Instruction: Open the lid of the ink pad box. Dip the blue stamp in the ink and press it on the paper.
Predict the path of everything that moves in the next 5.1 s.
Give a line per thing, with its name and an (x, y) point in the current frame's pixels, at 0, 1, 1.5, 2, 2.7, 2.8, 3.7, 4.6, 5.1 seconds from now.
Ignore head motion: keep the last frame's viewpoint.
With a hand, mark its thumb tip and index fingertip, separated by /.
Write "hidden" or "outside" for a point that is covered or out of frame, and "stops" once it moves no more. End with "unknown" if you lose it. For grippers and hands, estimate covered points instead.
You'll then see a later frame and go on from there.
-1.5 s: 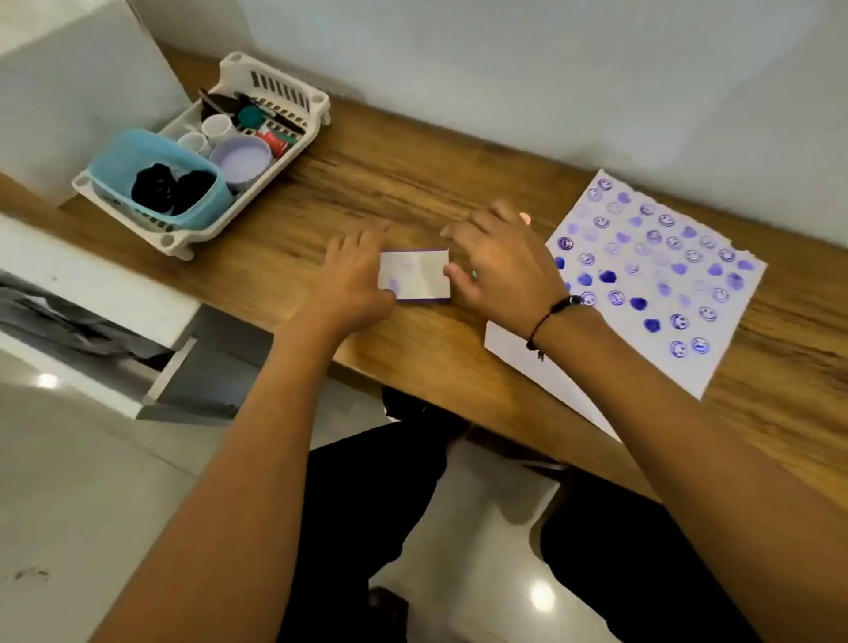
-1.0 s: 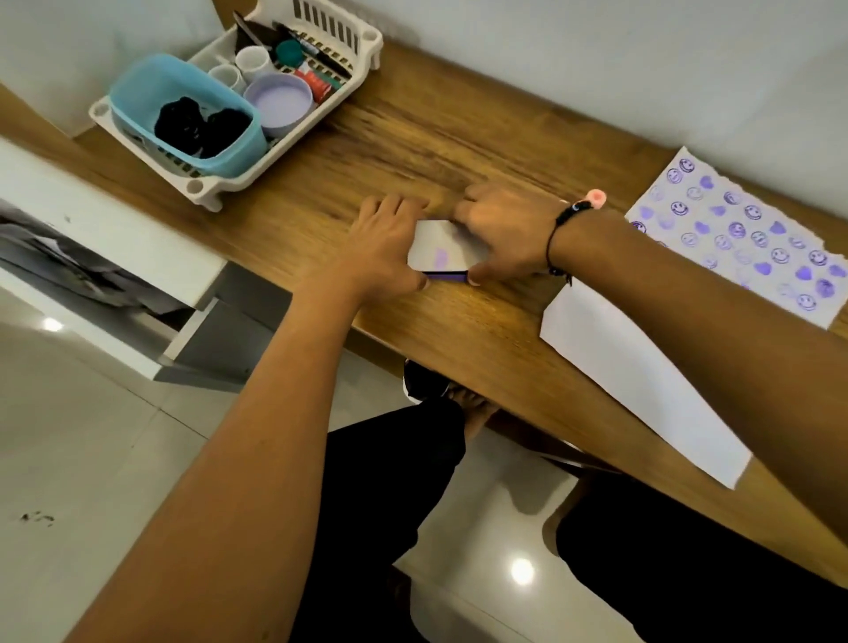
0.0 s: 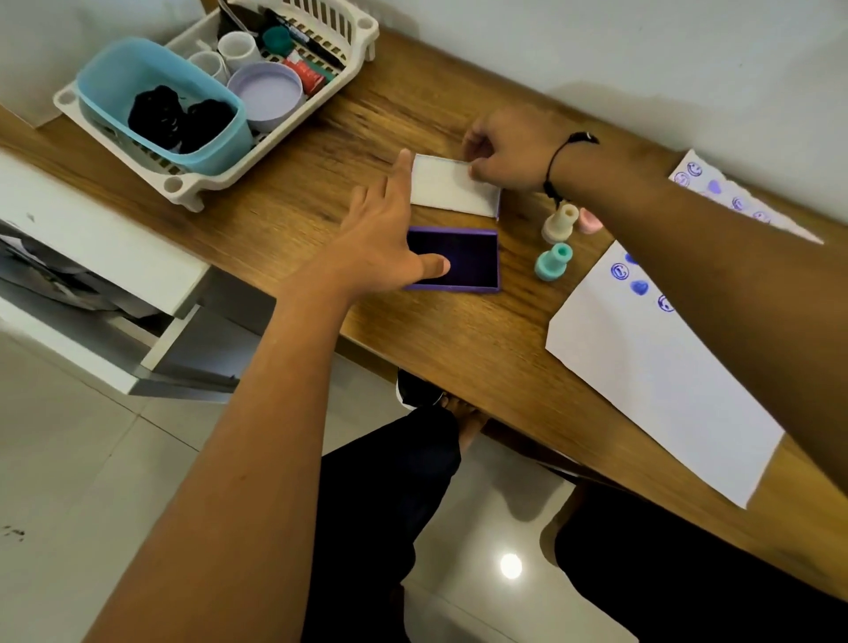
blue stamp: (554, 261) (567, 214) (489, 233) (449, 252) (451, 250) (481, 238) (712, 316) (699, 322) (802, 264)
blue stamp cap: hidden (550, 215) (439, 182) (437, 169) (446, 166) (453, 164) (702, 244) (702, 236) (712, 236)
left hand: (449, 263)/(409, 144) (553, 210)/(558, 208) (437, 166)/(442, 176) (429, 153)/(436, 162) (441, 149)/(446, 158) (447, 147)/(454, 156) (705, 225)/(709, 238) (703, 216)/(708, 231) (710, 222)/(718, 232)
right hand: (468, 159)/(456, 145) (585, 205)/(570, 200) (490, 214)/(486, 205) (445, 242)/(446, 227) (448, 235)/(453, 223) (477, 227)/(479, 217) (717, 309)/(715, 294) (701, 316)/(701, 308) (796, 256)/(780, 253)

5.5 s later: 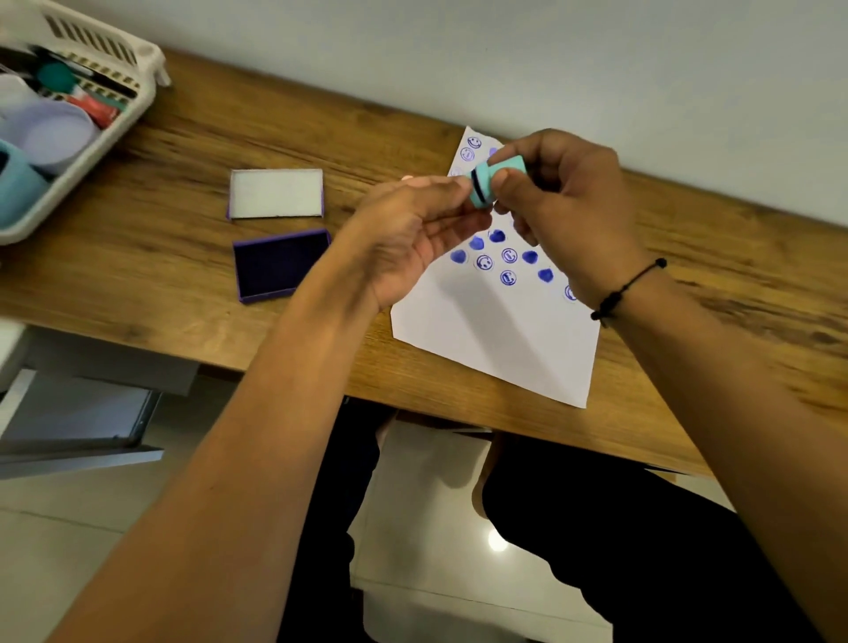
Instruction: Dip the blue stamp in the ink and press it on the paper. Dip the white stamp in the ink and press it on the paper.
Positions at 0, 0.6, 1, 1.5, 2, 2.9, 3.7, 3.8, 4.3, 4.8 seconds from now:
blue stamp: (500, 176) (453, 202) (393, 250) (386, 245) stops
blue stamp cap: (474, 190) (435, 211) hidden hidden hidden hidden hidden hidden hidden hidden
white stamp: (380, 209) (380, 209) (380, 209) (386, 211) (356, 163) (308, 199) (282, 265) (281, 265) (282, 260) (531, 257)
white stamp cap: hidden hidden hidden hidden (342, 173) (240, 168) (218, 183) (218, 183) (230, 181) (443, 227)
left hand: (469, 189)/(486, 191) (427, 200)/(442, 210) (336, 190)/(340, 186) (324, 191)/(335, 183) (339, 181)/(350, 184) (236, 152)/(233, 162) (215, 163)/(210, 175) (217, 167)/(212, 176) (221, 162)/(222, 173) (444, 212)/(448, 219)
right hand: (498, 174)/(489, 169) (443, 194)/(441, 189) (388, 237)/(391, 225) (389, 190)/(380, 176) (356, 160)/(349, 149) (303, 193)/(293, 182) (276, 252)/(282, 249) (276, 253)/(283, 254) (278, 254)/(283, 253) (524, 251)/(527, 250)

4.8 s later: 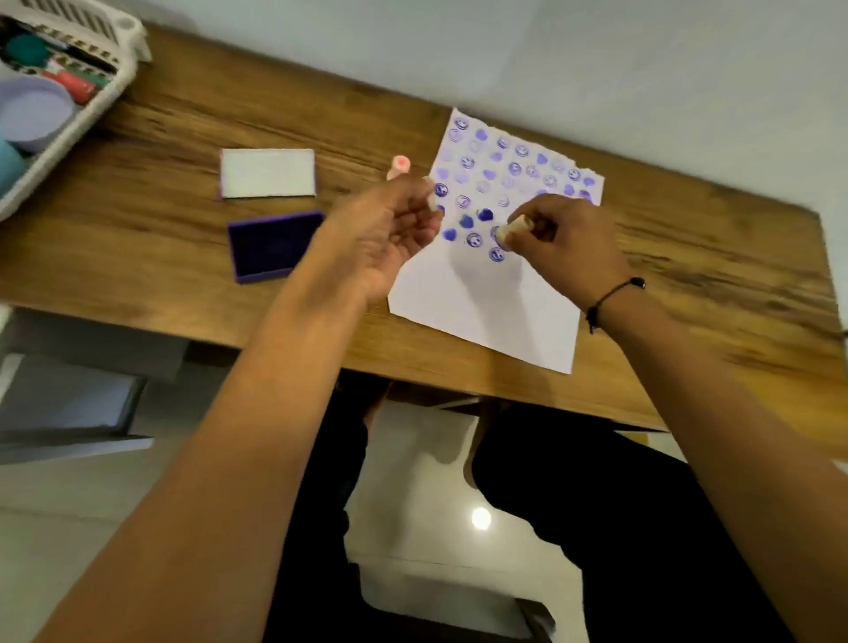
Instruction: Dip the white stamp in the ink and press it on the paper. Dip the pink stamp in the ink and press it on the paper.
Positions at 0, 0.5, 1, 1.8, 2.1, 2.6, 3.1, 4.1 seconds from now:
white stamp: (513, 231) (533, 256) (521, 263) (523, 256) (586, 185) (543, 202) (487, 188) (360, 184)
white stamp cap: (432, 200) (503, 223) (503, 223) (493, 214) (503, 211) (520, 211) (468, 196) hidden
left hand: (433, 186)/(437, 192) (509, 208)/(509, 214) (507, 205)/(509, 211) (497, 200)/(498, 204) (505, 196)/(504, 199) (516, 207)/(530, 210) (461, 191)/(471, 198) (314, 139)/(331, 147)
right hand: (507, 225)/(509, 224) (541, 247)/(533, 249) (525, 256)/(525, 255) (532, 247)/(525, 242) (577, 187)/(573, 180) (538, 206)/(534, 192) (477, 192)/(472, 184) (391, 180)/(411, 171)

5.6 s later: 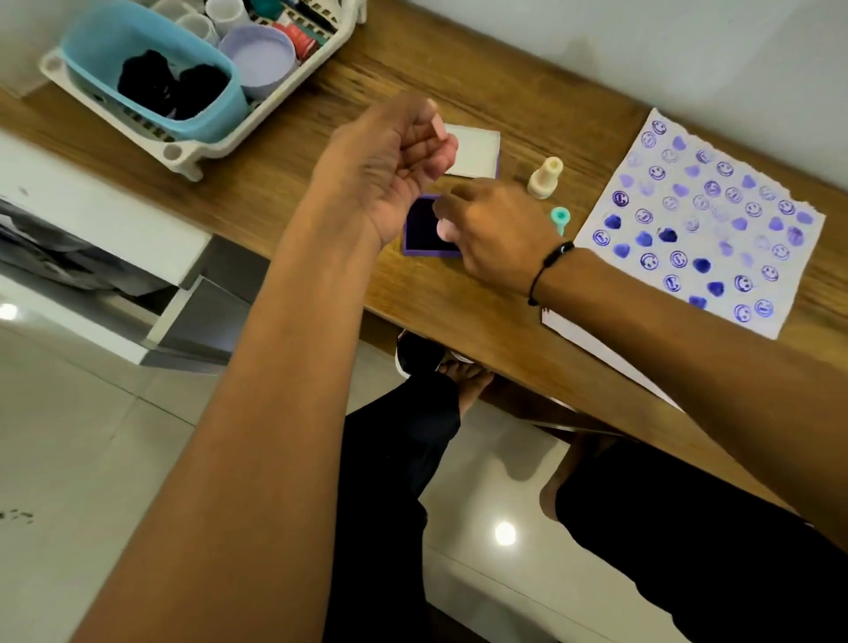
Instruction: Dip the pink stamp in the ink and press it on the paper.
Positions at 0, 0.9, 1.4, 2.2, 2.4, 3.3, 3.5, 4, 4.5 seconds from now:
pink stamp: (447, 229) (611, 213) (781, 316) (734, 320) (733, 321) (827, 289) outside outside (831, 257)
pink stamp cap: (439, 127) (543, 140) (806, 268) (799, 258) (807, 262) (748, 248) (763, 255) (792, 252) (758, 248)
left hand: (439, 123)/(444, 122) (545, 131)/(562, 141) (808, 261)/(820, 275) (798, 252)/(811, 262) (802, 255)/(815, 265) (754, 238)/(758, 243) (772, 247)/(775, 249) (799, 243)/(810, 256) (753, 241)/(766, 257)
right hand: (444, 217)/(441, 204) (612, 198)/(600, 191) (792, 300)/(769, 299) (741, 306)/(730, 304) (737, 307)/(727, 301) (812, 270)/(799, 271) (836, 267)/(826, 263) (832, 243)/(821, 230) (778, 246)/(771, 236)

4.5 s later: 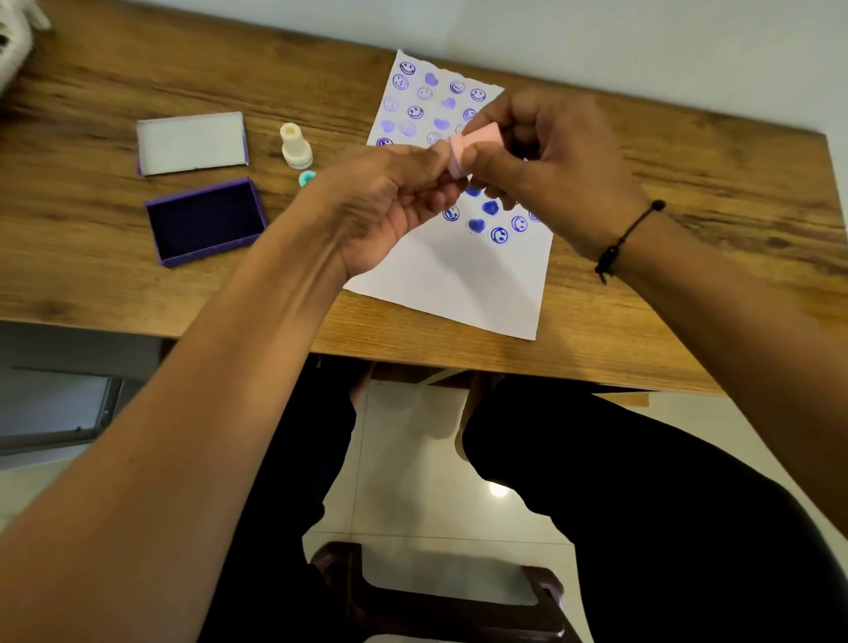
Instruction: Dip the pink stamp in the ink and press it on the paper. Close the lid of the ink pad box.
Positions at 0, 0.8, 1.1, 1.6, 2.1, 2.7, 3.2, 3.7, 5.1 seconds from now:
white ink pad lid: (192, 143) (192, 143) (192, 143) (192, 143) (180, 140) (109, 109) (126, 161) (198, 219) (192, 228)
pink stamp: (478, 146) (390, 116) (324, 115) (297, 135) stops
pink stamp cap: (454, 156) (378, 128) hidden hidden hidden hidden hidden hidden hidden
left hand: (447, 151)/(464, 163) (312, 80)/(338, 113) (208, 76)/(242, 99) (138, 100)/(162, 103) (107, 119)/(90, 109) (89, 158)/(77, 155) (51, 158)/(50, 152) (193, 283)/(103, 152) (182, 272)/(136, 167)
right hand: (462, 149)/(464, 142) (376, 112)/(392, 116) (329, 109)/(335, 111) (309, 94)/(293, 52) (219, 101)/(203, 99) (180, 95)/(167, 87) (120, 161)/(159, 198) (218, 251)/(204, 182) (211, 267)/(192, 183)

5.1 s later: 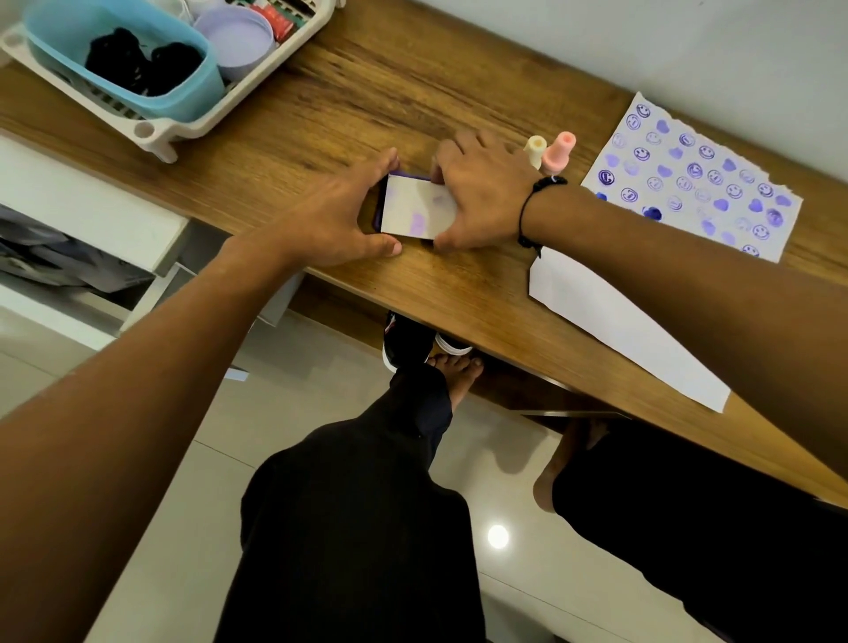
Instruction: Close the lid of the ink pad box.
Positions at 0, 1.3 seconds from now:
right hand: (429, 247)/(434, 168) (425, 230)/(442, 190)

